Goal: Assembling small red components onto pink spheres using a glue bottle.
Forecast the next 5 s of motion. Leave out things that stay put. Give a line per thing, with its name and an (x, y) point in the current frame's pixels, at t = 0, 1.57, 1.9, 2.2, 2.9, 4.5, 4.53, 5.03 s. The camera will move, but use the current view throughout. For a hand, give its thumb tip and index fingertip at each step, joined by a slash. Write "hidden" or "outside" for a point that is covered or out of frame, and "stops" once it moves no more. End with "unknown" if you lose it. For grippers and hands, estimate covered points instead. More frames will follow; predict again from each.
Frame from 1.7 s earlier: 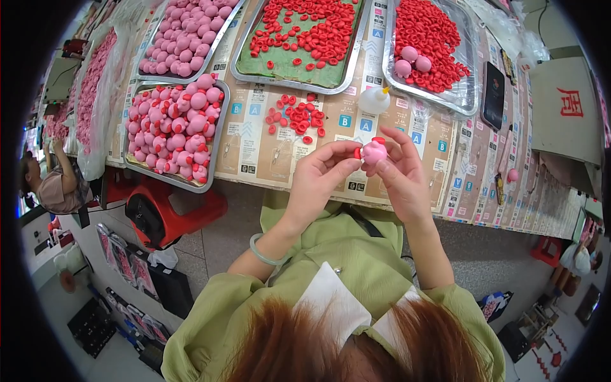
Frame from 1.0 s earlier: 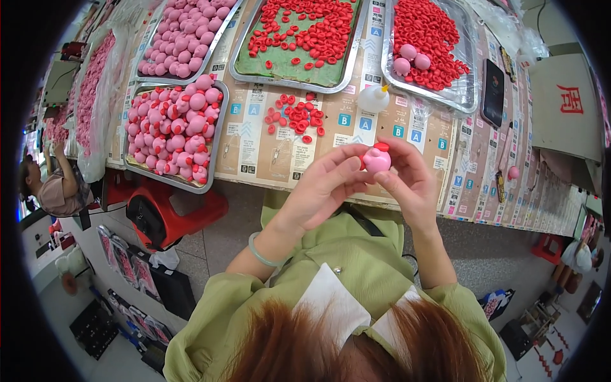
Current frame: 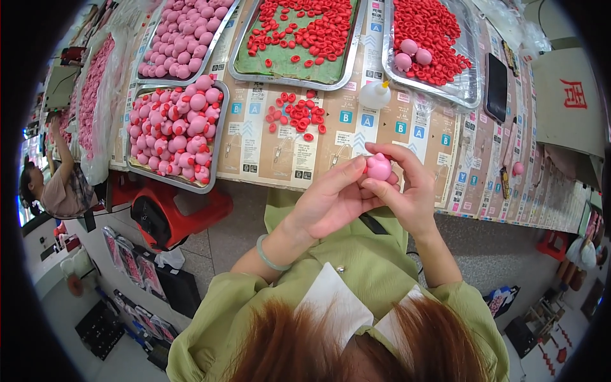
white glue bottle with yellow nozzle: (374, 95) (374, 95) (374, 95) (374, 95) (395, 126) (425, 161) (425, 161) (411, 162)
small red component: hidden hidden hidden hidden (328, 129) (334, 143) stops
left hand: (356, 160)/(383, 158) (141, 127)/(131, 125) (213, 96)/(212, 87) (294, 58)/(293, 53) (315, 127)/(330, 118) (321, 145)/(332, 132) (321, 145)/(331, 132) (321, 146)/(334, 140)
right hand: (371, 180)/(377, 146) (406, 160)/(408, 136) (420, 138)/(442, 114) (379, 122)/(399, 91) (408, 129)/(400, 113) (412, 173)/(440, 146) (411, 173)/(440, 147) (397, 173)/(426, 149)

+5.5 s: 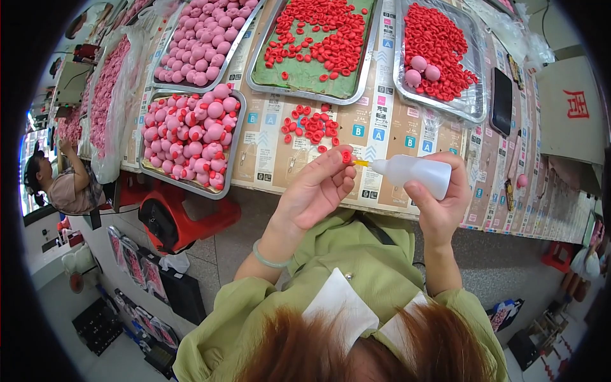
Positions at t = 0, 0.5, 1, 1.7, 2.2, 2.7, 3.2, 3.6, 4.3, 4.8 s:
pink sphere: (432, 73) (432, 73) (434, 74) (388, 161) (390, 170) (394, 172) (389, 180) (390, 182) (383, 194) (383, 188)
white glue bottle with yellow nozzle: (415, 174) (391, 125) (376, 117) stops
small red component: (347, 157) (326, 152) (342, 151) (371, 160) (375, 168) (381, 172) (378, 179) (378, 182) (392, 206) (392, 200)
left hand: (333, 157)/(346, 150) (313, 157)/(322, 141) (332, 159)/(340, 141) (368, 169)/(370, 152) (373, 176)/(376, 161) (375, 180)/(379, 164) (367, 166)/(398, 176) (372, 170)/(402, 172) (391, 210)/(391, 169) (396, 200)/(388, 166)
right hand: (407, 184)/(427, 163) (386, 134)/(401, 115) (431, 78)/(444, 62) (385, 177)/(393, 148) (384, 183)/(396, 159) (386, 189)/(396, 161) (383, 195)/(395, 171) (384, 196)/(395, 170) (383, 200)/(391, 175) (381, 199)/(392, 176)

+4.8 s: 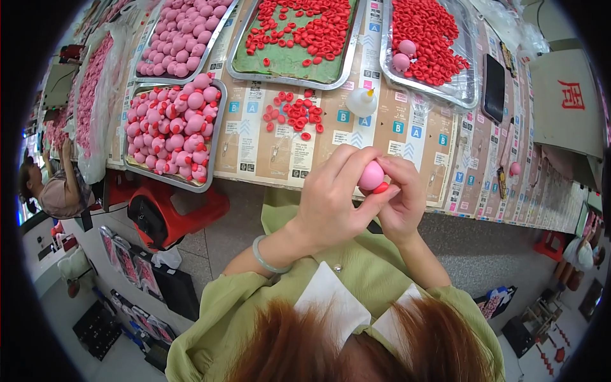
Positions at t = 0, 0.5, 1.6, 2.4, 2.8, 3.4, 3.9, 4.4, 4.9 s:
pink sphere: (370, 176) (394, 142) (378, 117) (378, 117) (378, 117) (378, 117) (378, 117) (373, 148) (368, 157)
white glue bottle with yellow nozzle: (362, 101) (362, 101) (391, 152) (409, 166) (404, 165) (448, 135) stops
small red component: (380, 188) (403, 139) (383, 108) (383, 108) (383, 108) (383, 108) (383, 108) (379, 137) (372, 147)
small red component: hidden hidden (334, 146) (333, 142) (332, 143) (325, 140) (325, 134) (346, 145) (351, 156)
left hand: (385, 188)/(376, 152) (329, 149)/(320, 134) (323, 141)/(335, 135) (318, 141)/(330, 131) (319, 142)/(329, 131) (313, 141)/(323, 126) (316, 140)/(325, 126) (341, 151)/(344, 137) (351, 164)/(353, 149)
right hand: (369, 187)/(380, 162) (392, 152)/(403, 137) (383, 166)/(390, 134) (392, 181)/(421, 156) (387, 179)/(414, 156) (442, 146)/(459, 133) (422, 141)/(436, 131) (371, 159)/(376, 130) (364, 175)/(371, 140)

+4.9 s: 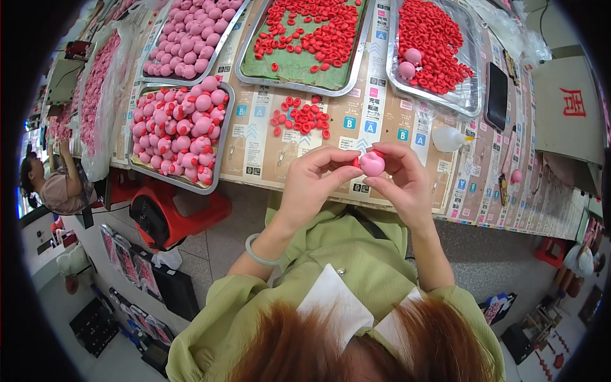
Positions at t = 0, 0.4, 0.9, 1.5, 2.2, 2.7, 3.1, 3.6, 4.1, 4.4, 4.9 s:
pink sphere: (372, 164) (371, 168) (378, 162) (378, 169) (379, 174) (386, 173) (382, 172) (371, 170) (343, 145) (175, 146) hidden
small red component: (377, 154) (382, 153) (388, 153) (384, 156) (386, 162) (393, 159) (386, 162) (376, 153) hidden hidden hidden
small red component: (356, 162) (356, 165) (363, 160) (365, 171) (366, 176) (372, 175) (368, 180) (385, 178) (360, 149) hidden hidden
left hand: (356, 170)/(358, 156) (353, 173)/(358, 159) (360, 171)/(366, 149) (358, 160)/(390, 164) (357, 162)/(388, 169) (364, 166)/(398, 168) (370, 181)/(387, 146) (390, 193)/(371, 145) (357, 166)/(341, 128) (194, 144)/(172, 137) (221, 128)/(208, 115)
right hand: (368, 181)/(376, 147) (370, 183)/(378, 149) (371, 178)/(383, 147) (374, 184)/(379, 148) (376, 189)/(378, 159) (381, 194)/(387, 152) (382, 187)/(394, 152) (378, 189)/(383, 153) (390, 175)/(395, 144) (399, 168)/(398, 147) (460, 176)/(478, 165)

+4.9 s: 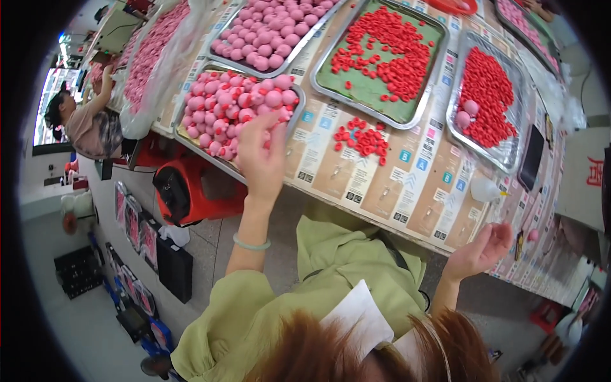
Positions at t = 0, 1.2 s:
white glue bottle with yellow nozzle: (485, 190) (454, 211)
left hand: (287, 130)/(277, 113) (385, 167)/(393, 150)
right hand: (488, 225)/(505, 218) (439, 224)/(463, 202)

